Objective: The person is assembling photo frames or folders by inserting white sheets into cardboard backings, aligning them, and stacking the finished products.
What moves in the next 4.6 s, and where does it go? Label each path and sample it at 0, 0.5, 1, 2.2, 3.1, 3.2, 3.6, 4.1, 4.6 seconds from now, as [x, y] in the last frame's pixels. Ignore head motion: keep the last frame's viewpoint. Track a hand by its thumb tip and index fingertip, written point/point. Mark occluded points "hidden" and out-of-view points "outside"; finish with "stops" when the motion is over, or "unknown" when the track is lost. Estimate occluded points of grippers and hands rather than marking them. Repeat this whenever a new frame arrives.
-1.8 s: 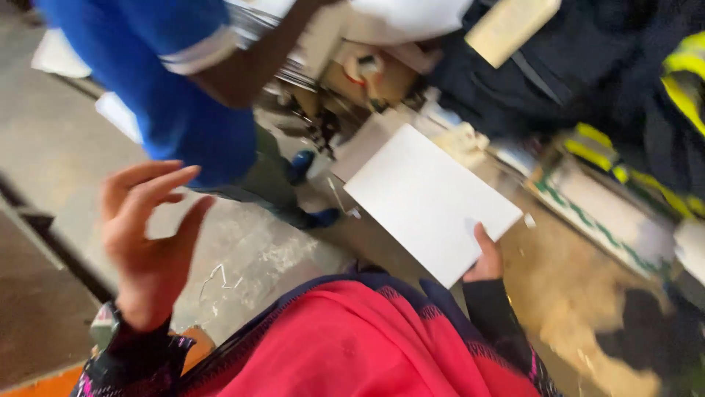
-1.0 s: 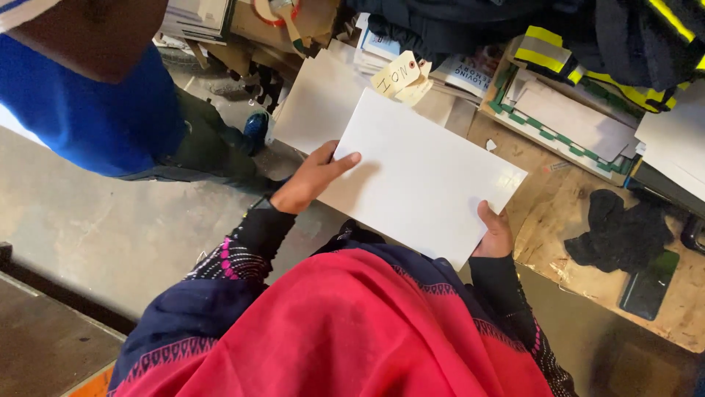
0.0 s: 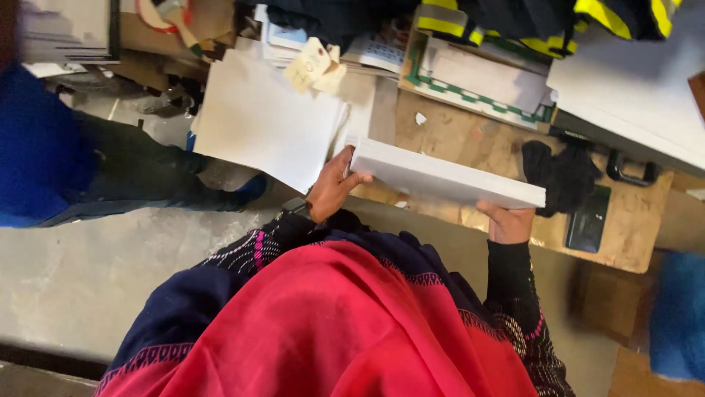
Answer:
stack of white glossy boards: [446, 180] [452, 180] [442, 185] [440, 167] stops
left hand: [376, 174]/[371, 149] [391, 170]/[382, 132] [417, 184]/[427, 173] [418, 176]/[429, 166] [421, 171]/[430, 166] [421, 170]/[431, 165] [422, 173]/[431, 165] [419, 180]/[431, 170] [422, 182]/[431, 174]
right hand: [469, 204]/[498, 178] [480, 209]/[510, 182] [486, 185]/[488, 184] [485, 168]/[468, 166] [467, 173]/[469, 162] [466, 176]/[469, 164] [468, 171]/[469, 166] [476, 170]/[468, 159] [466, 181]/[467, 167]

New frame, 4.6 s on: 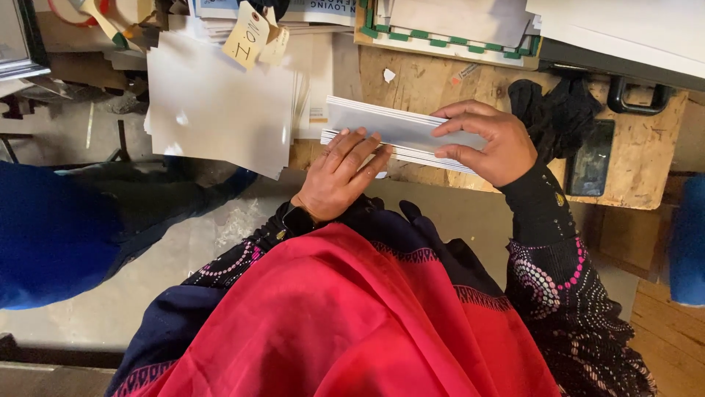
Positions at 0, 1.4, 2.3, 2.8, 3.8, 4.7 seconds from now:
left hand: [384, 158]/[391, 148] [381, 156]/[388, 145] [379, 154]/[389, 143] [379, 160]/[388, 149] [378, 167]/[384, 159] [357, 151]/[356, 102]
right hand: [435, 148]/[434, 133] [456, 124]/[440, 123] [448, 139]/[442, 135] [442, 149]/[437, 133] [452, 135]/[443, 130] [456, 150]/[439, 151]

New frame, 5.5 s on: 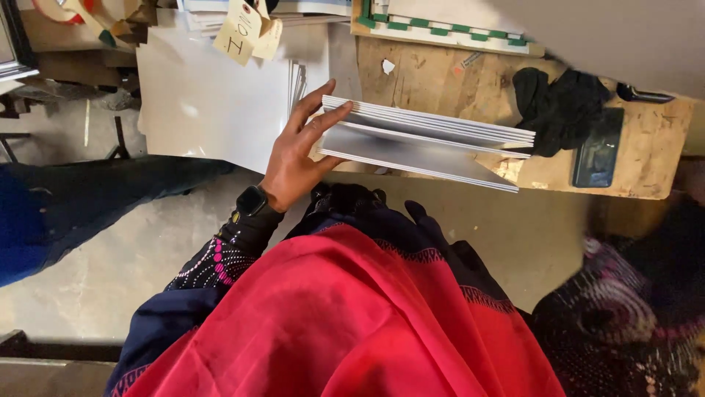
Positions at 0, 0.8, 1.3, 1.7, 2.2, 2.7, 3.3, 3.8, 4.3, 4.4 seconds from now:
stack of white glossy boards: [424, 141] [406, 139] [401, 143] [401, 141] [404, 138] [417, 150] [428, 142] [362, 177] [359, 156] [339, 158]
brown cardboard panel with white border: hidden [447, 54] [447, 54] [447, 54] [447, 54] [447, 54] [447, 54] [437, 63] [494, 114] [438, 131]
left hand: [344, 158]/[348, 107] [347, 156]/[349, 108] [353, 147]/[368, 139] [349, 155]/[371, 157] [350, 154]/[381, 161] [364, 156]/[347, 109] [370, 156]/[325, 98] [308, 162]/[297, 129] [328, 138]/[321, 105] [346, 123]/[335, 101]

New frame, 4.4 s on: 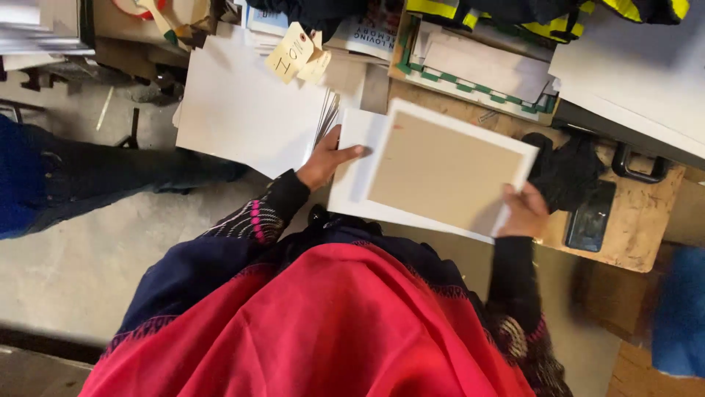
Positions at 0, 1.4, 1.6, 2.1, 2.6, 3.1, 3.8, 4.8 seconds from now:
brown cardboard panel with white border: [446, 171] [434, 156] [419, 163] stops
left hand: [372, 146]/[363, 126] [394, 145]/[364, 118] [390, 143]/[361, 124] [389, 140]/[356, 98] [397, 156]/[407, 125] [397, 159]/[400, 124] [418, 169]/[424, 134] [390, 155]/[395, 120]
right hand: [505, 184]/[522, 180] [458, 171]/[501, 151] [447, 165]/[479, 162] [446, 163]/[486, 163] [398, 163]/[413, 130] [417, 166]/[442, 133] [429, 161]/[455, 130] [425, 160]/[458, 132]

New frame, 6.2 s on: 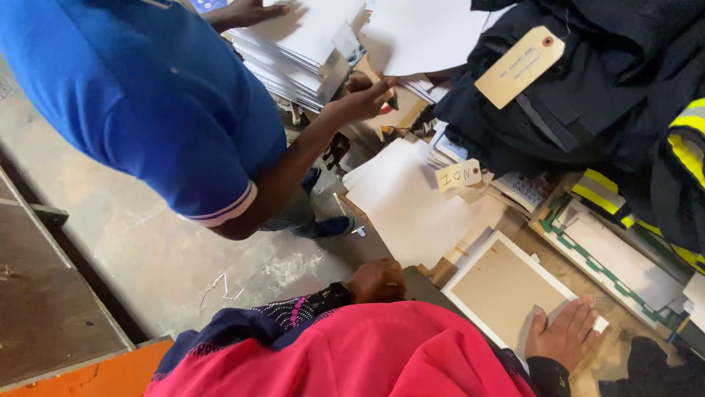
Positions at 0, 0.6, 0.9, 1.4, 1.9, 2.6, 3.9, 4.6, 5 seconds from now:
left hand: [408, 296]/[401, 295] [395, 286]/[405, 282] [392, 301]/[402, 296] [394, 301]/[402, 297] [392, 299]/[401, 296] [389, 304]/[399, 299] stops

